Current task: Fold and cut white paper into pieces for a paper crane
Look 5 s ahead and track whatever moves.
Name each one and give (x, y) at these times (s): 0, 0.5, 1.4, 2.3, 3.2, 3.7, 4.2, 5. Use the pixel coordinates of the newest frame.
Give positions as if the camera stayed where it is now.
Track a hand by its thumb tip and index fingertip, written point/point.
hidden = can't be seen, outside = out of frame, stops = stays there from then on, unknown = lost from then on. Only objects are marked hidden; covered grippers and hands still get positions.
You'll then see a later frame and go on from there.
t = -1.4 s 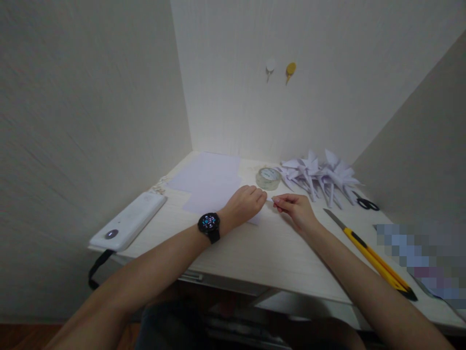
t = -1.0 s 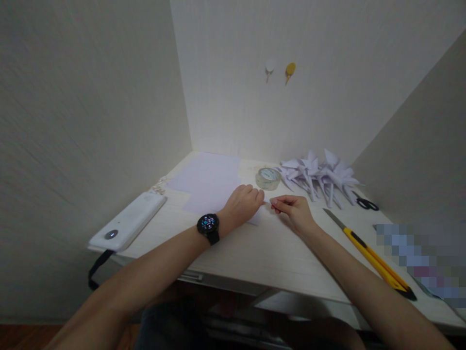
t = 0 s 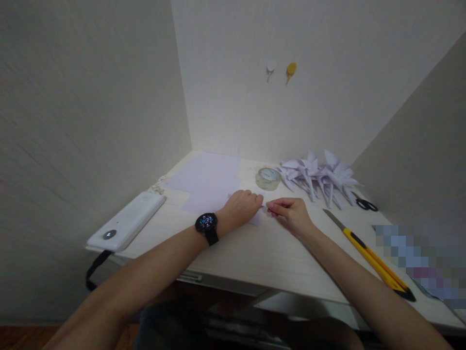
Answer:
rolled white paper piece: (263, 206) (248, 185) (237, 174) (268, 202) (268, 205) (269, 207) (266, 201) (266, 196)
clear tape roll: (267, 178) (267, 178) (261, 178) (271, 195) (272, 196) (271, 195) (270, 192) (275, 195)
yellow utility knife: (369, 254) (369, 254) (369, 254) (369, 254) (369, 254) (369, 254) (369, 254) (355, 232)
left hand: (258, 205)/(256, 205) (245, 187)/(242, 188) (234, 176)/(229, 179) (268, 210)/(260, 201) (260, 204)/(259, 203) (259, 205)/(259, 205) (264, 204)/(261, 204) (262, 198)/(261, 196)
right hand: (266, 205)/(267, 207) (270, 203)/(270, 203) (258, 188)/(258, 171) (275, 212)/(268, 188) (272, 212)/(267, 188) (271, 212)/(265, 189) (272, 208)/(265, 187) (348, 232)/(357, 240)

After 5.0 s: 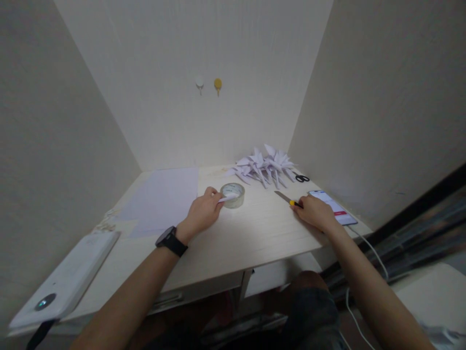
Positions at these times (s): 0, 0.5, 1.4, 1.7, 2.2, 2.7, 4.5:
rolled white paper piece: (226, 198) (229, 201) (239, 201) (239, 200) (239, 202) stops
clear tape roll: (233, 194) (237, 196) (244, 199) (249, 201) (249, 203) (251, 205) (248, 211)
yellow utility knife: (293, 203) (299, 206) (267, 219) (265, 234) (261, 236) (260, 237) (295, 209)
left hand: (222, 201)/(221, 199) (227, 205)/(230, 200) (236, 208)/(238, 202) (236, 208)/(240, 200) (236, 210)/(242, 201) (238, 212)/(244, 202) (234, 213)/(240, 210)
right hand: (292, 205)/(300, 209) (291, 208)/(296, 210) (258, 210)/(262, 212) (260, 234)/(263, 233) (262, 238)/(262, 236) (261, 239)/(261, 237) (268, 220)/(253, 204)

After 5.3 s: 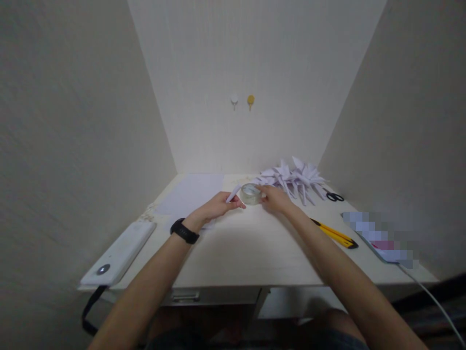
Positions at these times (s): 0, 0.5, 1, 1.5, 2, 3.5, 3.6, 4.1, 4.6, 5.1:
rolled white paper piece: (233, 194) (240, 200) (240, 204) (233, 195) (245, 211) stops
left hand: (243, 204)/(242, 208) (244, 209)/(245, 211) (245, 210)/(245, 212) (242, 204)/(239, 207) (247, 214)/(243, 212) (242, 209)/(244, 211) stops
right hand: (260, 199)/(254, 190) (242, 205)/(245, 207) (242, 206)/(244, 208) (252, 196)/(253, 198) (242, 207)/(249, 191) (247, 208)/(253, 199) stops

